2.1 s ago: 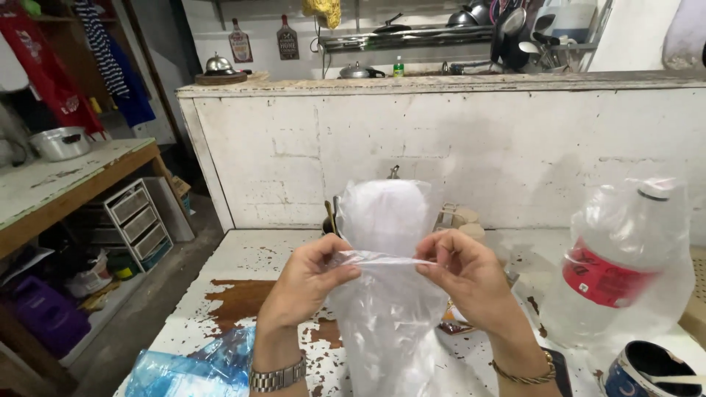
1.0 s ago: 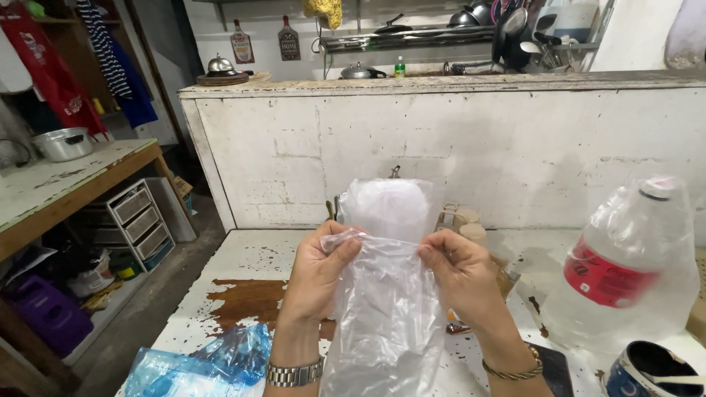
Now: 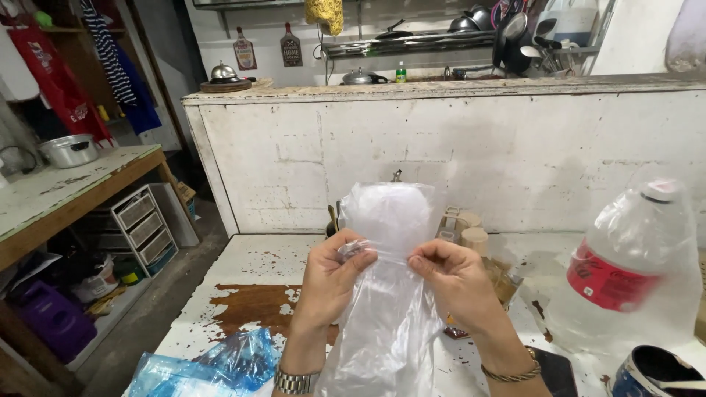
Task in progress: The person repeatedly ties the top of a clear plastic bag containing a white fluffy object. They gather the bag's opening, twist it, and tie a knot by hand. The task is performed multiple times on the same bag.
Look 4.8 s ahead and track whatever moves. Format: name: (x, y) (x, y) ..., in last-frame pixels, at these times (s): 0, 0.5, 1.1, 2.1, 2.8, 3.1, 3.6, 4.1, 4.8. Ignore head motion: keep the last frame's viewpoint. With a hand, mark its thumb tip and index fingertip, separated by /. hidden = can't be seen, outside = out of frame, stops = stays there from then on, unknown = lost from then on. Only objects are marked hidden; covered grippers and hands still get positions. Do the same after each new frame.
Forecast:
clear plastic bag: (386, 320) (391, 317) (397, 317) (393, 297) (400, 306) (414, 320) (389, 312) (373, 299) (378, 370)
left hand: (377, 252)/(372, 259) (384, 254)/(383, 257) (387, 273)/(388, 273) (377, 252)/(368, 245) (371, 248)/(367, 256) (389, 267)/(383, 277) (342, 239)/(350, 250) (374, 273)/(383, 282) (372, 317)/(365, 309)
right hand: (410, 260)/(408, 259) (417, 251)/(422, 282) (418, 250)/(411, 256) (414, 250)/(414, 262) (414, 246)/(409, 257) (437, 235)/(430, 258) (451, 224)/(449, 236) (414, 296)/(418, 292) (414, 320)/(408, 323)

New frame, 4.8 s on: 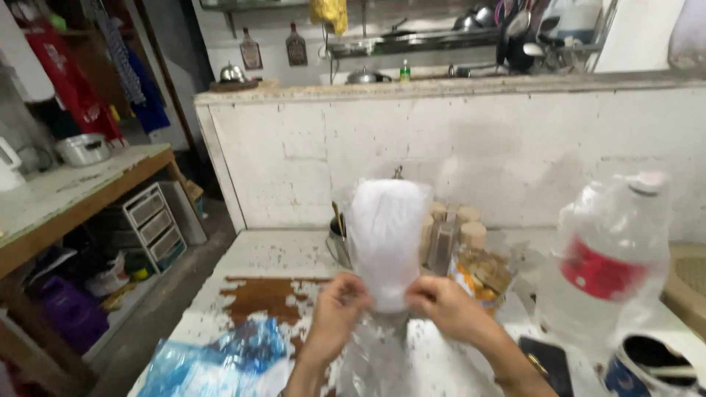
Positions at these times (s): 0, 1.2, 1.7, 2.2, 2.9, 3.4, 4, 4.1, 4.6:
clear plastic bag: (377, 347) hidden hidden (380, 266) (381, 242) (388, 248) (377, 243) stops

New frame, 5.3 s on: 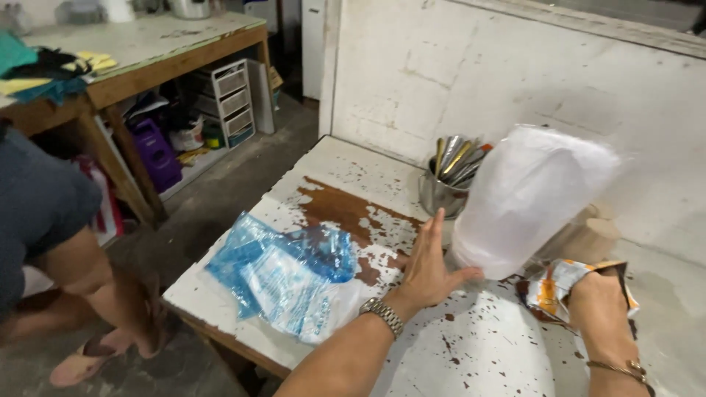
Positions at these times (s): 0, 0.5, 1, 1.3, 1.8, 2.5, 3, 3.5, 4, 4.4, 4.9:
clear plastic bag: hidden hidden hidden hidden hidden hidden hidden hidden (342, 319) (344, 318) (356, 307)
round biscuit: hidden hidden (590, 273) (605, 265) (605, 268) (606, 272) hidden hidden hidden hidden hidden
left hand: (485, 274)/(440, 208) (492, 281)/(446, 211) (485, 279)/(446, 212) (487, 281)/(447, 211) (492, 278)/(456, 213) (494, 294)/(453, 212) (524, 311)/(490, 232) (336, 314)/(311, 281) (353, 321)/(322, 278) (327, 306)/(326, 297) (319, 303)/(320, 293)
right hand: (589, 302)/(579, 304) (588, 294)/(589, 286) (603, 284)/(607, 277) (618, 278)/(622, 267) unknown

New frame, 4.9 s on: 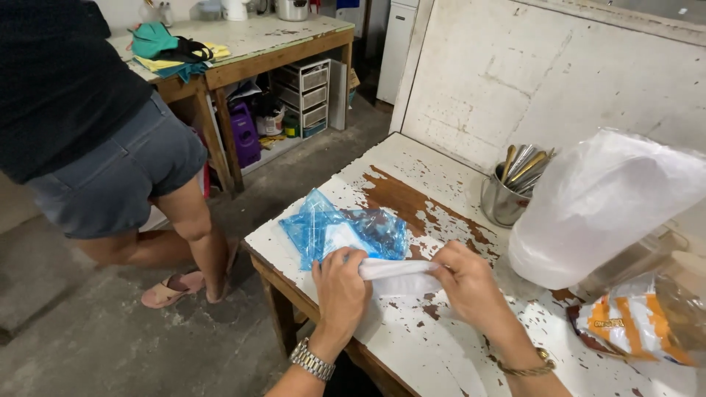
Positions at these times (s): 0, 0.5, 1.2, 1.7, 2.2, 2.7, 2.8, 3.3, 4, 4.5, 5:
clear plastic bag: (399, 276) (391, 287) (408, 276) (403, 278) (414, 278) (400, 268) (405, 272) (545, 274) (627, 318) (625, 277) (623, 276)
left hand: (367, 266)/(369, 259) (353, 265)/(365, 257) (399, 270)/(405, 265) (390, 264)/(395, 261) (390, 273)/(409, 261) (396, 284)/(390, 278) (399, 279)/(390, 269) (433, 285)/(427, 247) (618, 238)/(615, 237) (626, 211)/(618, 213) (639, 229)/(635, 227)
right hand: (428, 265)/(431, 278) (417, 302)/(424, 309) (431, 266)/(428, 271) (420, 281)/(426, 281) (421, 272)/(423, 266) (415, 269)/(406, 265) (421, 264)/(408, 264) (542, 262)/(529, 267) (650, 275)/(639, 291) (668, 261)/(659, 258) (647, 255)/(647, 250)

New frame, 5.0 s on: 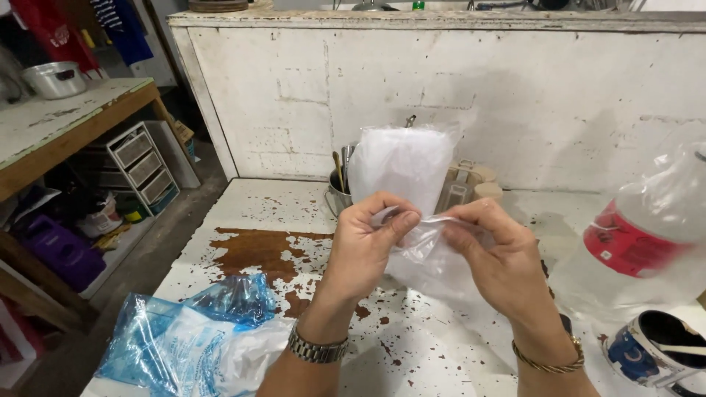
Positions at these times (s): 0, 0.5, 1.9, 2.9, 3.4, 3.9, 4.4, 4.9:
clear plastic bag: (432, 259) (450, 281) (439, 267) (431, 243) (424, 261) (405, 232) (415, 232) (429, 257)
left hand: (420, 216)/(418, 214) (420, 208)/(415, 232) (436, 234)/(432, 217) (419, 221)/(416, 228) (412, 216)/(409, 217) (352, 184)/(352, 184) (356, 184)/(337, 206) (444, 258)/(437, 223)
right hand: (441, 229)/(440, 224) (454, 220)/(449, 218) (442, 225)/(449, 230) (417, 258)/(429, 224) (425, 246)/(429, 242) (480, 228)/(463, 224) (486, 214)/(480, 212) (430, 242)/(438, 231)

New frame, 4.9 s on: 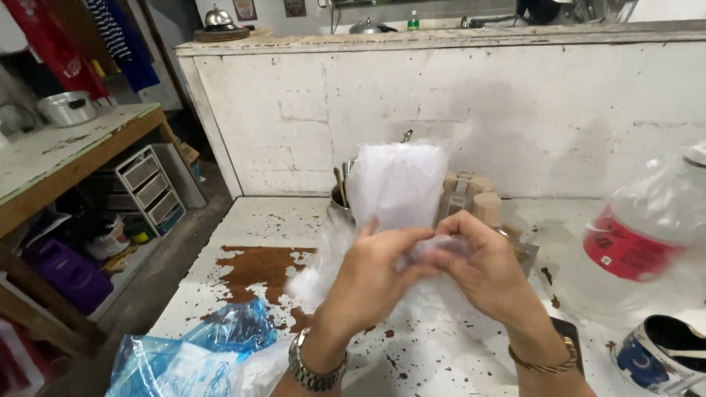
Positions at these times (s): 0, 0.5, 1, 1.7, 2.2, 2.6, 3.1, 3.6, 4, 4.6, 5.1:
clear plastic bag: (425, 270) (407, 276) (402, 290) (410, 281) (397, 193) (391, 207) (398, 207) stops
clear plastic bag: hidden hidden hidden hidden hidden hidden hidden (282, 387) (272, 373) (321, 336) (411, 356)
left hand: (440, 271)/(431, 236) (397, 239)/(394, 241) (393, 226)/(392, 225) (362, 205)/(374, 214) (366, 220)/(366, 214) (349, 231)/(366, 252) (363, 239)/(375, 241) outside (285, 379)/(251, 356) (250, 360)/(252, 347) (391, 316)/(375, 299)
right hand: (426, 256)/(434, 244) (430, 249)/(423, 234) (437, 232)/(430, 234) (446, 224)/(446, 242) (421, 219)/(421, 223) (430, 235)/(431, 234) (429, 263)/(428, 261) (331, 376)/(317, 340) (288, 366)/(284, 345) (343, 282)/(340, 290) (377, 297)/(369, 271)

